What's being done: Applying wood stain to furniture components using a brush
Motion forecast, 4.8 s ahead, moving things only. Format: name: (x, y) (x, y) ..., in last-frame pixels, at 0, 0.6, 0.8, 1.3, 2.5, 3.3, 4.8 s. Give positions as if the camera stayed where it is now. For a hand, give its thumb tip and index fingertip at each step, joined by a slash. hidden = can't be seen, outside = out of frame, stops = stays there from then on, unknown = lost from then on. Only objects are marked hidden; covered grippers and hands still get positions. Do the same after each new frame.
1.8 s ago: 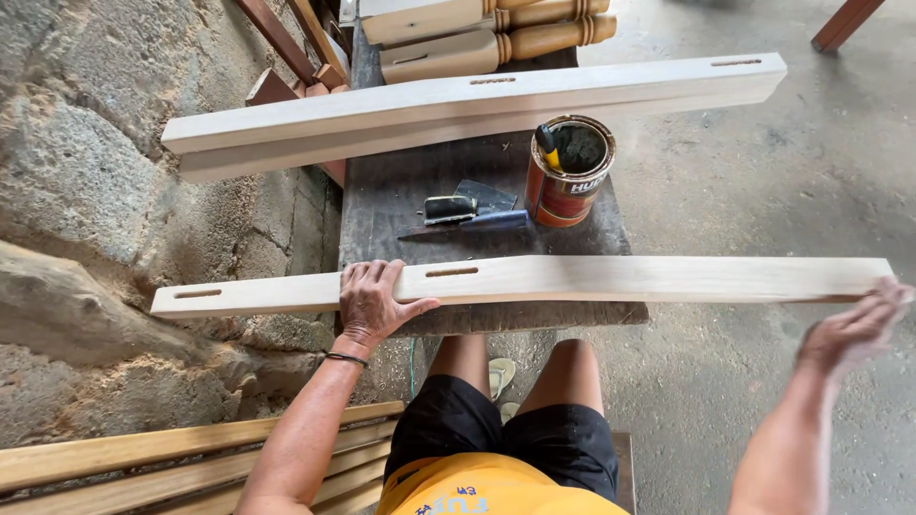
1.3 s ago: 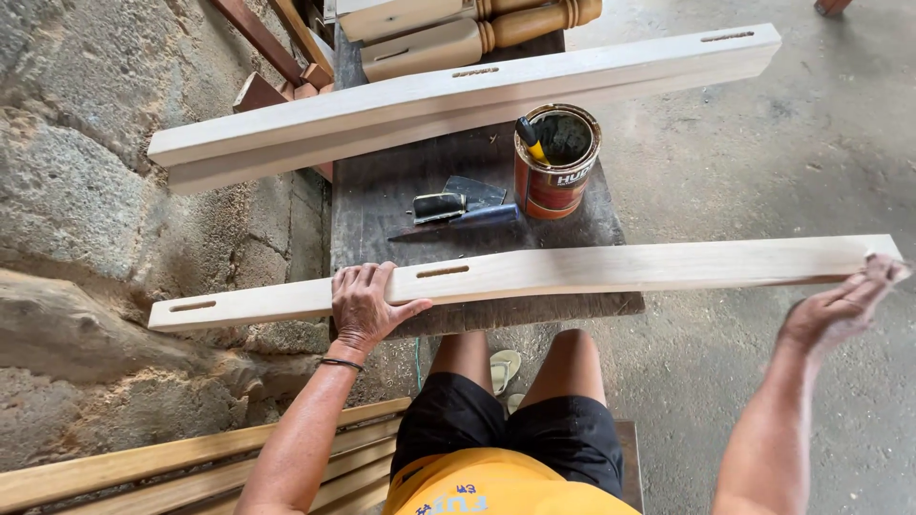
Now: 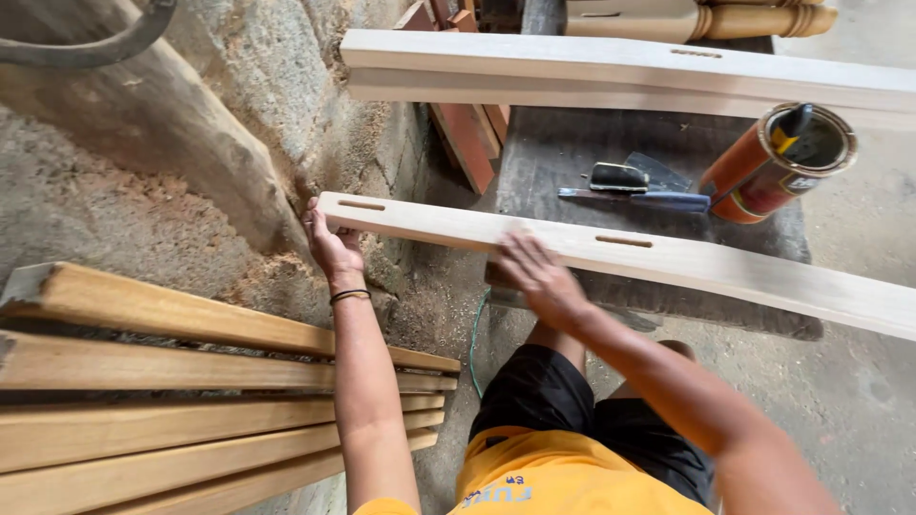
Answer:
long pale wooden piece with mortise slots: (694, 267) (683, 261) (679, 256) (695, 263) (702, 264) (708, 264) (752, 281)
folded piece of sandpaper: (515, 236) (384, 208) (326, 199) (337, 197) (613, 235) outside (860, 301)
left hand: (314, 208)/(310, 199) (290, 217)/(315, 196) (280, 218)/(313, 194) (310, 201)/(323, 189) (505, 229)/(479, 200) (661, 276)/(629, 230) (737, 302)/(709, 260)
right hand: (520, 273)/(503, 261) (388, 245)/(374, 236) (333, 234)/(320, 223) (330, 231)/(317, 211) (606, 270)/(589, 245) outside (851, 326)/(854, 297)

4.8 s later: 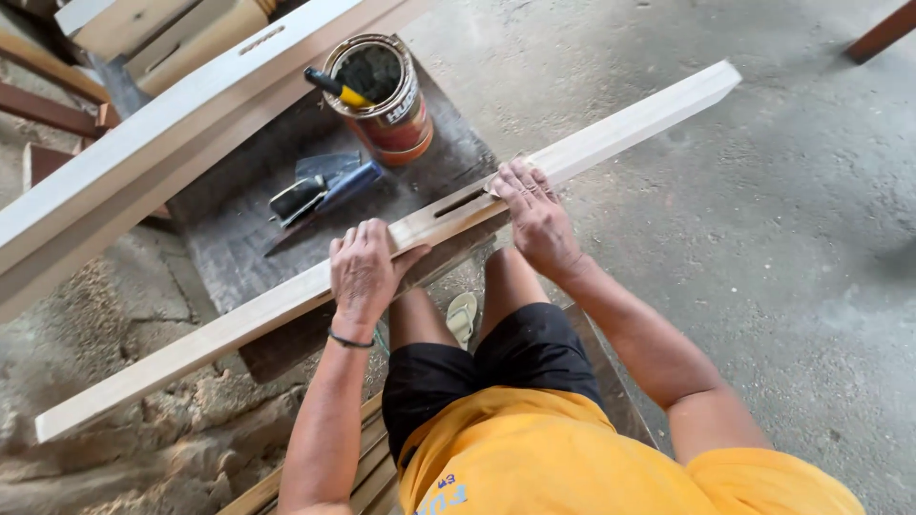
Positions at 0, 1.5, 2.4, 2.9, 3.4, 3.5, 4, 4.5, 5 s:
long pale wooden piece with mortise slots: (426, 229) (414, 234) (424, 232) (428, 209) (414, 226) (407, 230) (388, 247) (346, 277) (376, 255)
folded piece of sandpaper: (511, 176) (482, 181) (683, 91) (541, 145) (573, 146) (502, 171) (468, 197) (355, 283) (296, 295)
left hand: (429, 257)/(383, 240) (428, 258)/(383, 241) (433, 248)/(385, 237) (421, 231)/(374, 228) (429, 243)/(380, 234) (427, 250)/(379, 239) (318, 302)/(274, 267) (343, 288)/(329, 271) (340, 277)/(325, 263)
right hand: (523, 198)/(503, 178) (503, 201)/(473, 190) (704, 85)/(676, 91) (547, 175)/(529, 150) (579, 162)/(555, 144) (524, 197)/(492, 180) (477, 212)/(448, 208) (380, 253)/(374, 247) (422, 233)/(426, 197)

